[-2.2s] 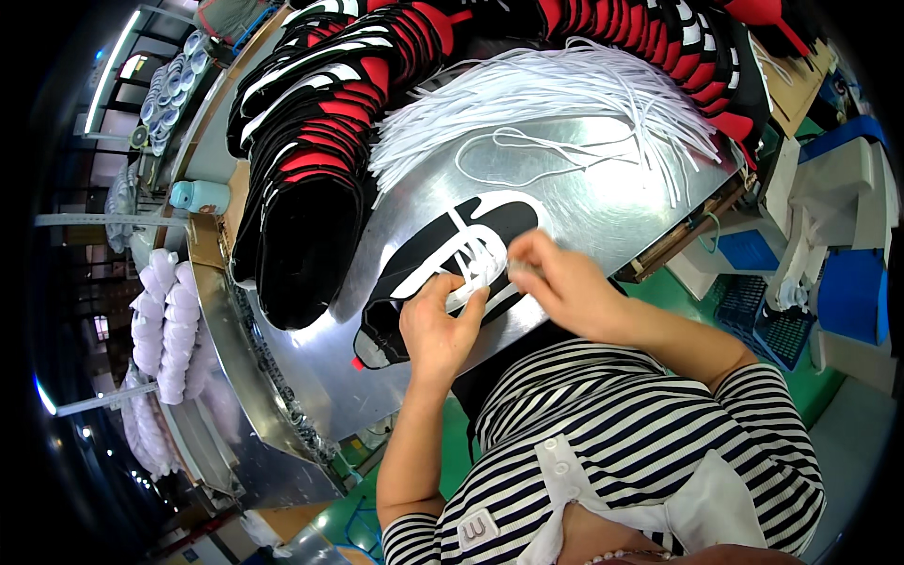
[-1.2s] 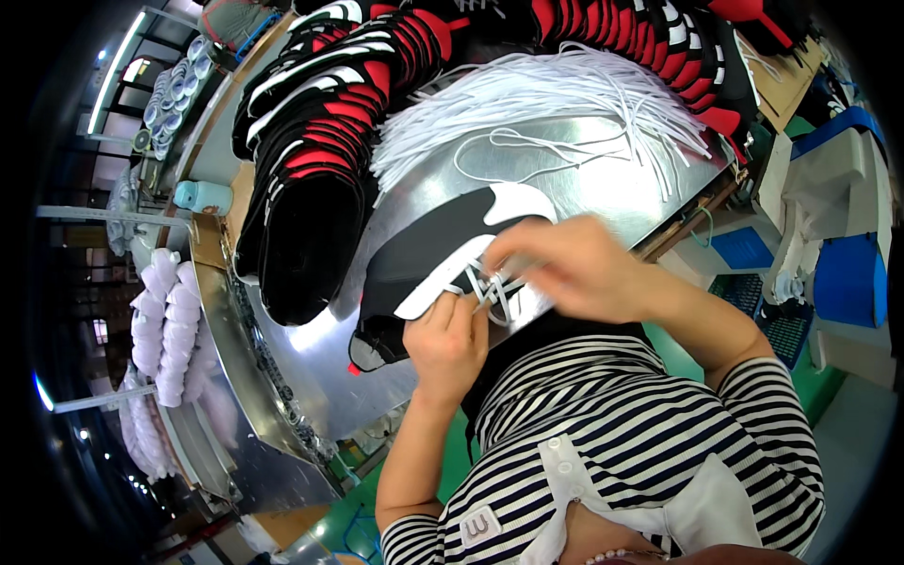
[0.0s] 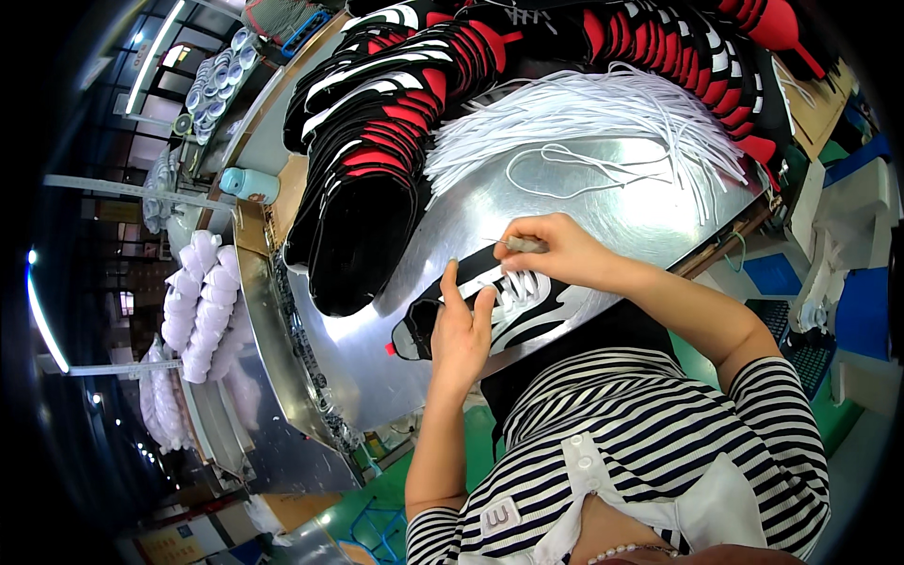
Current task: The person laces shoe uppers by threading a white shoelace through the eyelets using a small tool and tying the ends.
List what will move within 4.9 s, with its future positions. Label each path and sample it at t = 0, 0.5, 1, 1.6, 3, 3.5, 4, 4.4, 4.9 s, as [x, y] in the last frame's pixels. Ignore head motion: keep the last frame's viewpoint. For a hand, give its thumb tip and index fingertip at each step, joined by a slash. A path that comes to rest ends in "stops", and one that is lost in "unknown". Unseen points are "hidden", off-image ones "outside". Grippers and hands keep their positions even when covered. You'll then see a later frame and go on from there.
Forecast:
black and white shoe upper: [483, 290] [476, 294] [480, 293] [479, 295] [507, 274] [503, 285] stops
white shoelace: [518, 287] [521, 296] [513, 305] [514, 322] [518, 280] [527, 285] [518, 275] [521, 281] [530, 285]
small lacing hook tool: [524, 244] [519, 261] hidden hidden [540, 370] [555, 306] [542, 283] [548, 304] [551, 245]
left hand: [486, 291]/[452, 270] [504, 291]/[472, 277] [495, 297]/[474, 275] [494, 298]/[484, 275] [476, 263]/[473, 247] [510, 325]/[490, 308] [516, 310]/[498, 302] [517, 313]/[504, 301] [528, 323]/[518, 308]
right hand: [506, 268]/[501, 259] [511, 274]/[511, 260] [516, 287]/[511, 266] [510, 296]/[501, 261] [537, 358]/[524, 360] [536, 317]/[540, 312] [523, 297]/[526, 285] [537, 311]/[547, 304] [539, 253]/[540, 241]

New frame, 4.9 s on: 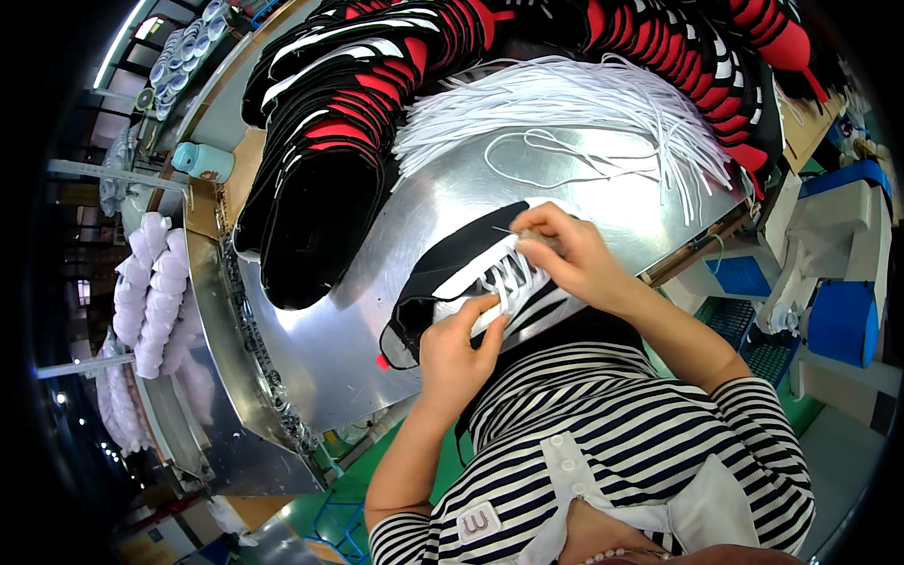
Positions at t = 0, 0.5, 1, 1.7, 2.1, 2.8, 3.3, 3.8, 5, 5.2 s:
black and white shoe upper: [476, 280] [478, 286] [478, 287] [477, 289] [385, 367] [244, 299] [238, 311] stops
white shoelace: [506, 278] [496, 281] [495, 282] [488, 289] [415, 336] [245, 304] stops
small lacing hook tool: [534, 237] [526, 285] [516, 291] [530, 262] [496, 245] [534, 211] [585, 218] [576, 250] [529, 271] [532, 278]
black and white shoe upper: [319, 226] [319, 226] [319, 226] [319, 226] [319, 226] [319, 226] [267, 306] [428, 291] [442, 274] [441, 272]
white shoelace: [544, 155] [544, 155] [544, 155] [544, 155] [544, 155] [544, 155] [561, 252] [579, 312] [482, 284] [482, 287]
left hand: [503, 320]/[493, 304] [463, 306]/[445, 306] [467, 288]/[433, 255] [449, 376]/[413, 365] [338, 424]/[329, 377] [262, 287]/[265, 281] [252, 353]/[236, 354] [425, 305]/[405, 288] [438, 261]/[481, 250] [446, 264]/[475, 256]
right hand: [521, 245]/[521, 232] [524, 295]/[515, 286] [523, 300]/[516, 292] [518, 281]/[513, 268] [490, 259]/[481, 244] [508, 226]/[502, 214] [561, 230]/[556, 222] [545, 267]/[544, 278] [496, 283]/[500, 290] [500, 294]/[505, 298]

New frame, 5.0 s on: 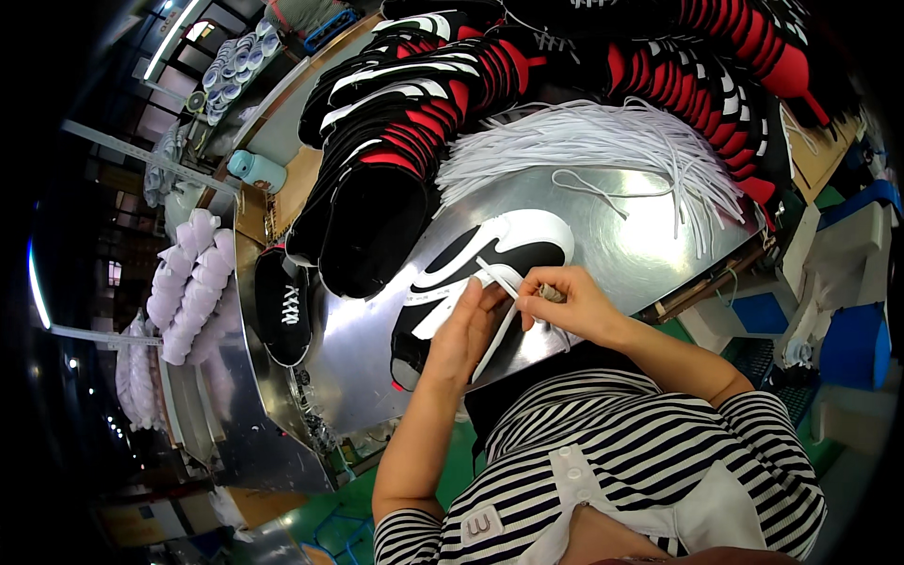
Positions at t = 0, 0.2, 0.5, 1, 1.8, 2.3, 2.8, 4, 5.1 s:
small lacing hook tool: [551, 294] [553, 301] [557, 308] [525, 287] hidden hidden [540, 194] [563, 194] [552, 264]
black and white shoe upper: [473, 290] [472, 288] [466, 299] [465, 305] [453, 307] [454, 318] [451, 273] [470, 263] [490, 297]
white shoelace: [508, 304] [508, 306] [510, 315] [523, 318] [513, 320] [522, 325] [497, 300] [522, 289] [527, 285]
left hand: [471, 279]/[510, 274] [477, 282]/[504, 279] [488, 291]/[499, 288] [495, 299]/[501, 283] [477, 300]/[476, 282] [497, 303]/[493, 281] [458, 298]/[460, 294] [479, 316]/[478, 298] [493, 322]/[484, 308]
right hand: [520, 302]/[524, 310] [523, 313]/[527, 318] [532, 312]/[534, 298] [528, 295]/[529, 283] [514, 303]/[511, 289] [518, 295]/[518, 283] [504, 232]/[512, 208] [529, 207]/[536, 195] [524, 277]/[520, 274]

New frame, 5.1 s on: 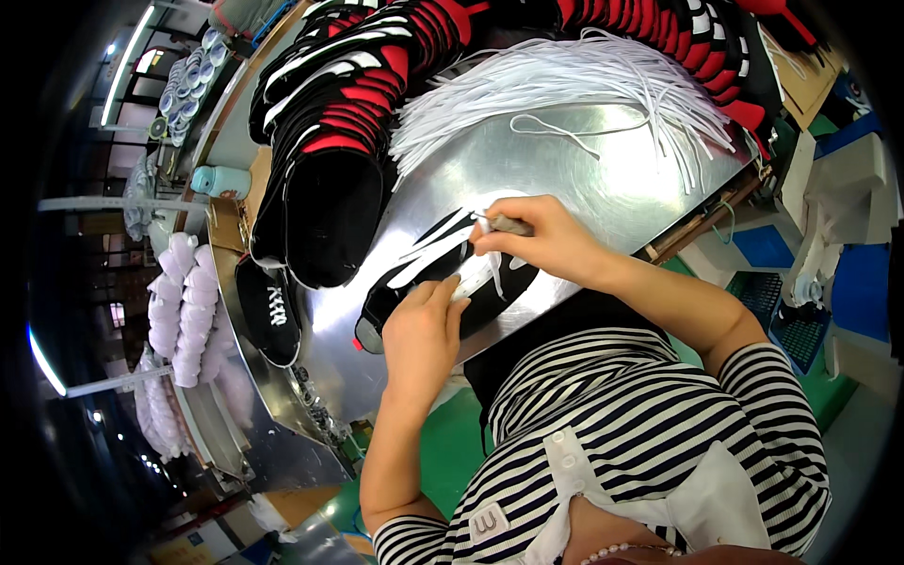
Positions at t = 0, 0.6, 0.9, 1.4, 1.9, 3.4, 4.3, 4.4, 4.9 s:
small lacing hook tool: [510, 225] [508, 238] [516, 273] [530, 233] [543, 192] [554, 217] [543, 182] [522, 214] [536, 196]
black and white shoe upper: [445, 275] [446, 270] [452, 274] [458, 277] [452, 277] [455, 286] [452, 247] [461, 239] [463, 241]
white shoelace: [490, 251] [482, 248] [486, 250] [484, 251] [518, 298] [454, 297] [466, 233] [477, 219] [487, 222]
left hand: [462, 296]/[451, 283] [479, 266]/[464, 281] [477, 261]/[462, 278] [489, 286]/[488, 264] [479, 310]/[478, 285] [345, 329]/[343, 326] [419, 251]/[416, 253] [431, 248]/[428, 251] [436, 251]/[435, 255]
right hand: [481, 245]/[478, 241] [503, 248]/[506, 235] [513, 280]/[518, 272] [498, 279]/[502, 260] [519, 218]/[526, 186] [528, 245]/[539, 225] [528, 185]/[542, 176] [504, 218]/[524, 208] [505, 204]/[517, 218]

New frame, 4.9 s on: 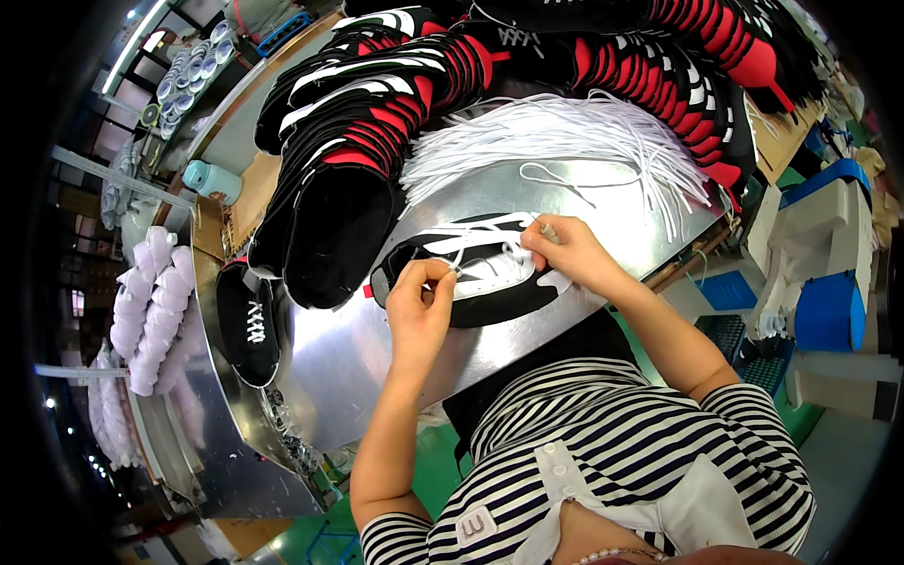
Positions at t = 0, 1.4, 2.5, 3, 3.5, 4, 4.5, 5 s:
small lacing hook tool: [548, 236] [548, 253] [528, 275] hidden hidden hidden hidden [528, 325]
black and white shoe upper: [476, 270] [509, 266] [471, 283] [473, 300] [487, 299] [476, 309] [476, 306] [486, 302]
white shoelace: [501, 254] [533, 282] [524, 306] [542, 329] [529, 303] [473, 291] [522, 305] [508, 302]
left hand: [449, 277]/[447, 280] [508, 255]/[509, 243] [492, 279]/[500, 305] [512, 302]/[521, 328] [493, 288]/[490, 291] [315, 385]/[308, 341] [490, 335]/[481, 327] [494, 329]/[477, 325]
right hand: [520, 240]/[526, 254] [525, 264]/[518, 255] [528, 281]/[530, 271] [517, 294]/[521, 286] [518, 242]/[512, 232] [502, 250]/[505, 233] [519, 257]/[513, 237] [528, 334]/[528, 311]

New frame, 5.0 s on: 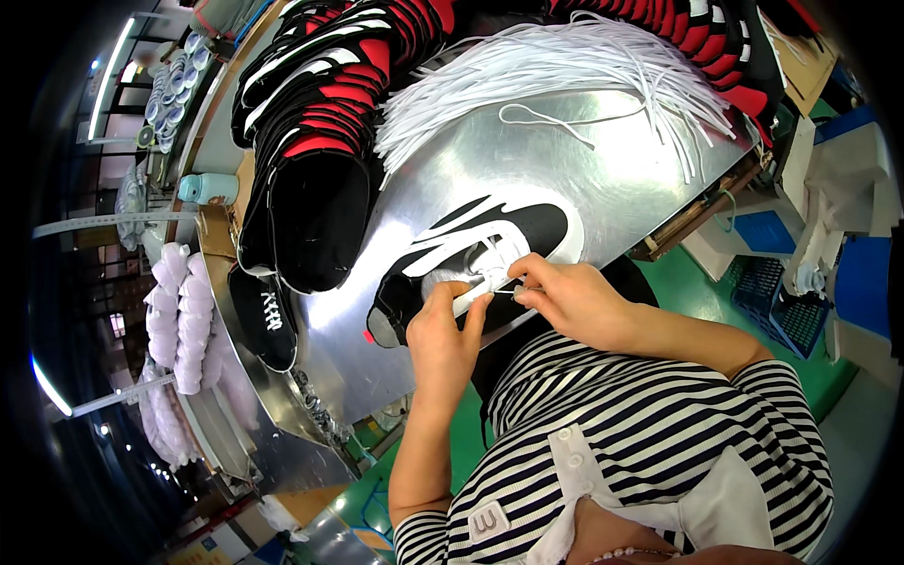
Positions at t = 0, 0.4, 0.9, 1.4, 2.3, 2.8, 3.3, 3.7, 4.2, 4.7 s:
small lacing hook tool: [523, 290] [492, 291] hidden hidden [492, 243] [517, 226] [541, 209] [543, 257] [534, 268] [538, 261]
black and white shoe upper: [473, 268] [456, 270] [462, 269] [468, 274] [470, 287] [479, 283] [489, 278] [486, 276] [491, 279] [494, 281]
white shoelace: [497, 266] [475, 263] [476, 256] [490, 298] [511, 289] [501, 295] [524, 276] stops
left hand: [485, 297]/[466, 294] [481, 298]/[465, 294] [486, 299]/[474, 282] [497, 325]/[489, 323] [482, 278]/[451, 269] [486, 290]/[455, 271] [472, 279]/[451, 256] [465, 294]/[443, 260] [489, 273]/[465, 240] [491, 272]/[468, 239]
right hand: [523, 299]/[521, 274] [499, 292]/[504, 277] [497, 293]/[501, 272] [501, 303]/[489, 286] [477, 261]/[475, 247] [504, 285]/[495, 251] [522, 219]/[519, 198] [539, 266]/[518, 253] [550, 265]/[538, 258] [547, 254]/[529, 246]

